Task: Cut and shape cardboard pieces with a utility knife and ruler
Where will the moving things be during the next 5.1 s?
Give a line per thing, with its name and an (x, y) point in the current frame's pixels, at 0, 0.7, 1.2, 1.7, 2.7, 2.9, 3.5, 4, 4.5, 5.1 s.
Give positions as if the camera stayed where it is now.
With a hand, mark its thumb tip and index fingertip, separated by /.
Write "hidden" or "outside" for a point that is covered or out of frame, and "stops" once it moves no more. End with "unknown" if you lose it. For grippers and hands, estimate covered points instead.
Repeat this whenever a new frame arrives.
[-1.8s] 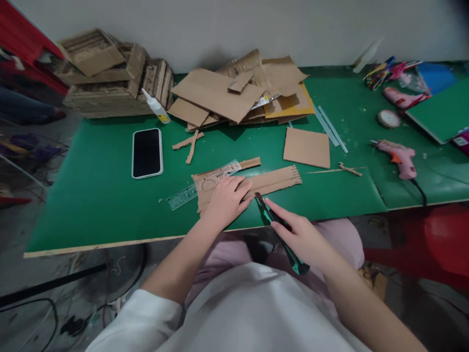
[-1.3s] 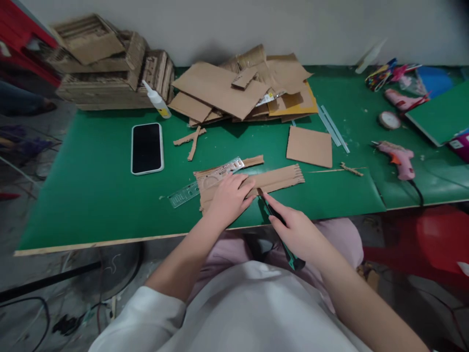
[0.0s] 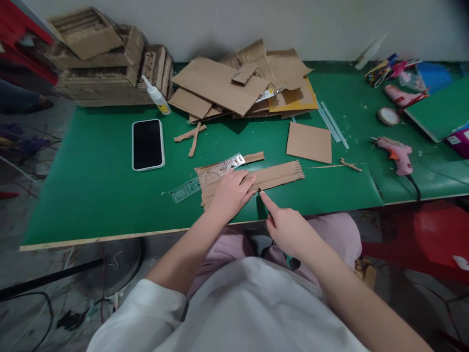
black and green utility knife: (281, 231) (307, 215) (309, 217) (333, 217) (358, 215) (358, 214) (343, 212) (288, 213) (282, 222) (278, 223)
right hand: (272, 218)/(263, 193) (300, 216)/(301, 202) (298, 215)/(302, 206) (320, 214)/(328, 207) (340, 209)/(346, 209) (340, 208)/(346, 207) (327, 210)/(334, 200) (284, 210)/(280, 188) (273, 210)/(267, 186) (270, 211)/(265, 186)

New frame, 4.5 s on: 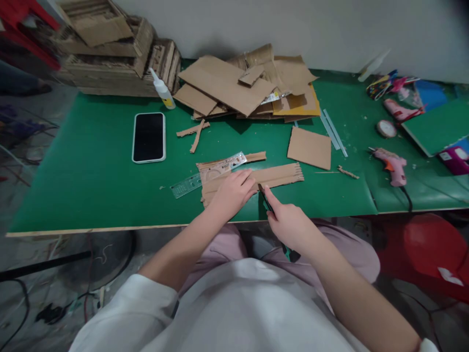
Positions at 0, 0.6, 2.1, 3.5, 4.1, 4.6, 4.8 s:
black and green utility knife: (278, 223) (275, 224) (276, 227) (279, 228) (276, 228) (279, 236) (299, 245)
right hand: (271, 211)/(266, 187) (268, 212)/(265, 187) (268, 213)/(265, 188) (271, 210)/(267, 187) (268, 211)/(265, 187) (270, 221)/(266, 196) (287, 221)/(280, 198)

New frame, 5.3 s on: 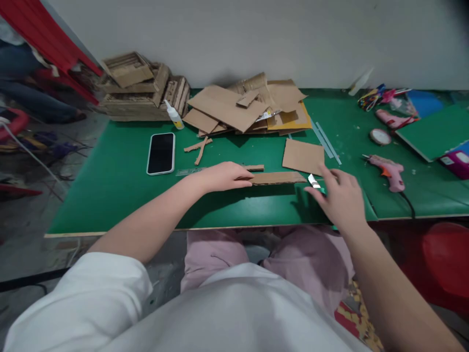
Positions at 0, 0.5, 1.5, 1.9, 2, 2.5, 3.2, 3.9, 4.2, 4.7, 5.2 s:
black and green utility knife: (326, 198) (325, 196) (323, 198) (298, 204) (283, 202) (267, 206) (268, 207) (287, 213) (299, 217) (319, 225) (269, 208)
long notched cardboard piece: (249, 177) (250, 170) (241, 194) stops
left hand: (252, 185)/(254, 182) (243, 178)/(251, 173) (246, 218)/(254, 208) (248, 216)/(255, 208) (244, 214)/(250, 206) (243, 214)/(247, 205) (246, 217)/(248, 205) stops
right hand: (305, 189)/(312, 169) (262, 171)/(261, 171) (319, 198)/(321, 183) (292, 205)/(284, 190) (281, 205)/(273, 191) (269, 206)/(256, 191) (277, 209)/(257, 191) (296, 216)/(275, 199) (310, 218)/(287, 203) (329, 225)/(308, 211) (267, 207)/(260, 195)

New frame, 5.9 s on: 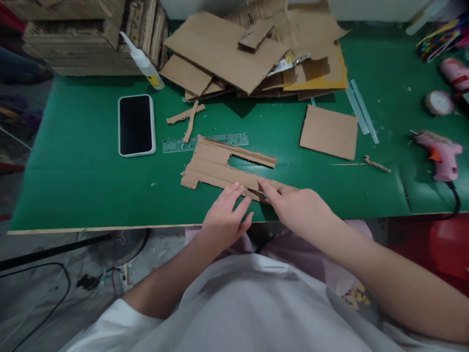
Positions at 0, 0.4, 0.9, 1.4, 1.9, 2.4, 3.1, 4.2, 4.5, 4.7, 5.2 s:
black and green utility knife: (276, 199) (277, 200) (305, 211) (338, 224) (334, 215) (314, 213) (278, 200) (305, 210) (325, 218) (330, 219) (348, 185)
left hand: (249, 213)/(251, 199) (249, 212)/(253, 197) (249, 211)/(253, 196) (247, 209)/(253, 197) (182, 174)/(191, 172) (224, 185)/(222, 181) (238, 196)/(240, 187) (239, 196)/(241, 188) (238, 196)/(241, 188) (239, 196)/(241, 188) (243, 195)/(248, 175)
right hand: (278, 201)/(263, 181) (287, 203)/(263, 181) (324, 216)/(292, 193) (350, 226)/(324, 207) (327, 218)/(318, 199) (305, 215)/(297, 198) (274, 200)/(262, 181) (323, 215)/(290, 192) (345, 219)/(308, 198) (349, 222)/(318, 203) (342, 188)/(340, 167)

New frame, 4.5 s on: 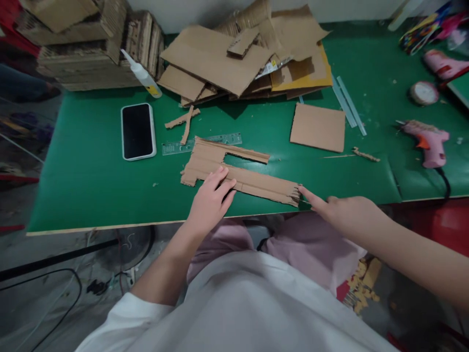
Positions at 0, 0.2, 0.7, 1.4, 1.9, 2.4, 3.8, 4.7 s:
black and green utility knife: (317, 207) (322, 209) (336, 175) (363, 177) (363, 177) (363, 177) (273, 191) (282, 193)
long notched cardboard piece: (237, 177) (237, 177) (238, 179) (263, 156) (271, 156) (271, 158) (238, 183) (239, 183)
left hand: (234, 191)/(236, 184) (234, 191)/(237, 184) (238, 190)/(242, 171) (254, 177)/(253, 153) (256, 178)/(257, 157) (251, 183)/(253, 159) (239, 198)/(241, 178) (238, 197)/(240, 179)
right hand: (336, 208)/(301, 191) (341, 211)/(311, 195) (332, 179)/(330, 159) (291, 158)/(286, 156) (298, 161)/(301, 158) (292, 168)/(293, 170) (291, 193)/(264, 185) (303, 196)/(273, 186)

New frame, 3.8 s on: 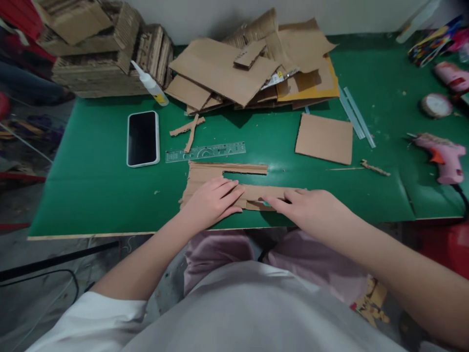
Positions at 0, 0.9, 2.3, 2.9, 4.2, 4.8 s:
black and green utility knife: (277, 206) (286, 208) (341, 209) (282, 206) (294, 205) (319, 210)
left hand: (242, 210)/(244, 189) (241, 209)/(243, 190) (241, 206)/(246, 186) (237, 201)/(251, 186) stops
right hand: (296, 208)/(267, 198) (309, 211)/(277, 198) (345, 214)/(328, 199) (297, 205)/(277, 196) (307, 205)/(287, 199) (343, 209)/(311, 200)

